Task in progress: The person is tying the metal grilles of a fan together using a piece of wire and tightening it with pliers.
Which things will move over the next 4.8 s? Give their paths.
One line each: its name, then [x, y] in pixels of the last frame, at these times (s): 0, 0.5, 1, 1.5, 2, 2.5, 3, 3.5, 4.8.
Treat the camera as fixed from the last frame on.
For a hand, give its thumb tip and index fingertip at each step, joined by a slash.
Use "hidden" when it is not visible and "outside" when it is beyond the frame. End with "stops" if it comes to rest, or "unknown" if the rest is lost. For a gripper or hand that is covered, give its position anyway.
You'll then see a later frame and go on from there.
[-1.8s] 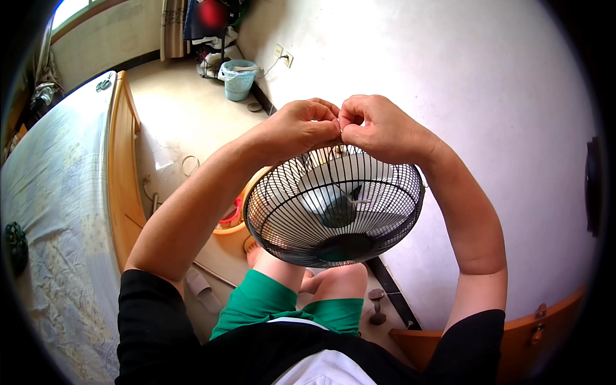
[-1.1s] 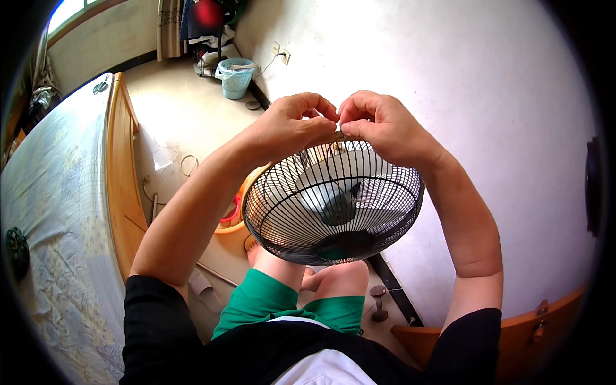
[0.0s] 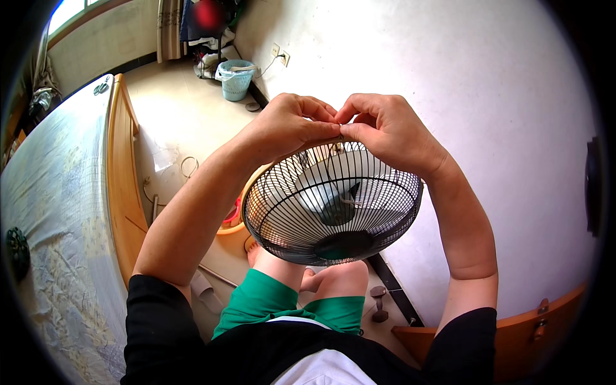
thin metal wire: [341, 127] [339, 125] [340, 121] [355, 111] [358, 102] [350, 81] [338, 124] [339, 122] [328, 111]
right hand: [350, 124]/[345, 125] [345, 119]/[340, 120] [353, 105]/[348, 106] [375, 89]/[376, 80] [395, 69]/[391, 66] [364, 38]/[361, 34] [323, 110]/[338, 128] [323, 125]/[327, 130] [327, 88]/[324, 79]

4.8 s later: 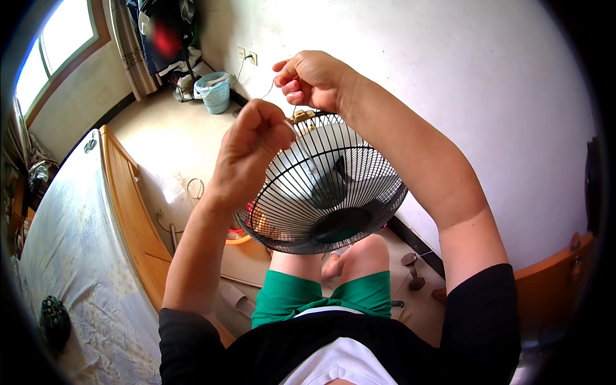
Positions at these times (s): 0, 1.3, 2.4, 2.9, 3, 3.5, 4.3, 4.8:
thin metal wire: [281, 100] [292, 104] [290, 110] [279, 124] [281, 127] [280, 81] [282, 103] hidden
left hand: [285, 127]/[286, 125] [272, 97]/[277, 97] [264, 99]/[269, 101] [265, 102]/[265, 105] [264, 101]/[266, 105] [291, 86]/[294, 84] [245, 67]/[266, 78] [273, 97]/[268, 116]
right hand: [277, 78]/[274, 69] [285, 63]/[291, 61] [300, 64]/[297, 63] [320, 115]/[326, 100] [324, 131]/[330, 112] [268, 2]/outside [275, 99]/[275, 106] [274, 84]/[270, 95]

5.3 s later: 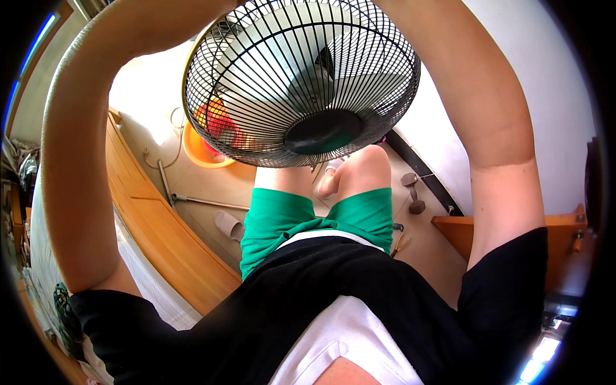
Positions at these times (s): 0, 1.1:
left hand: [243, 1]/[226, 3] outside/[224, 2]

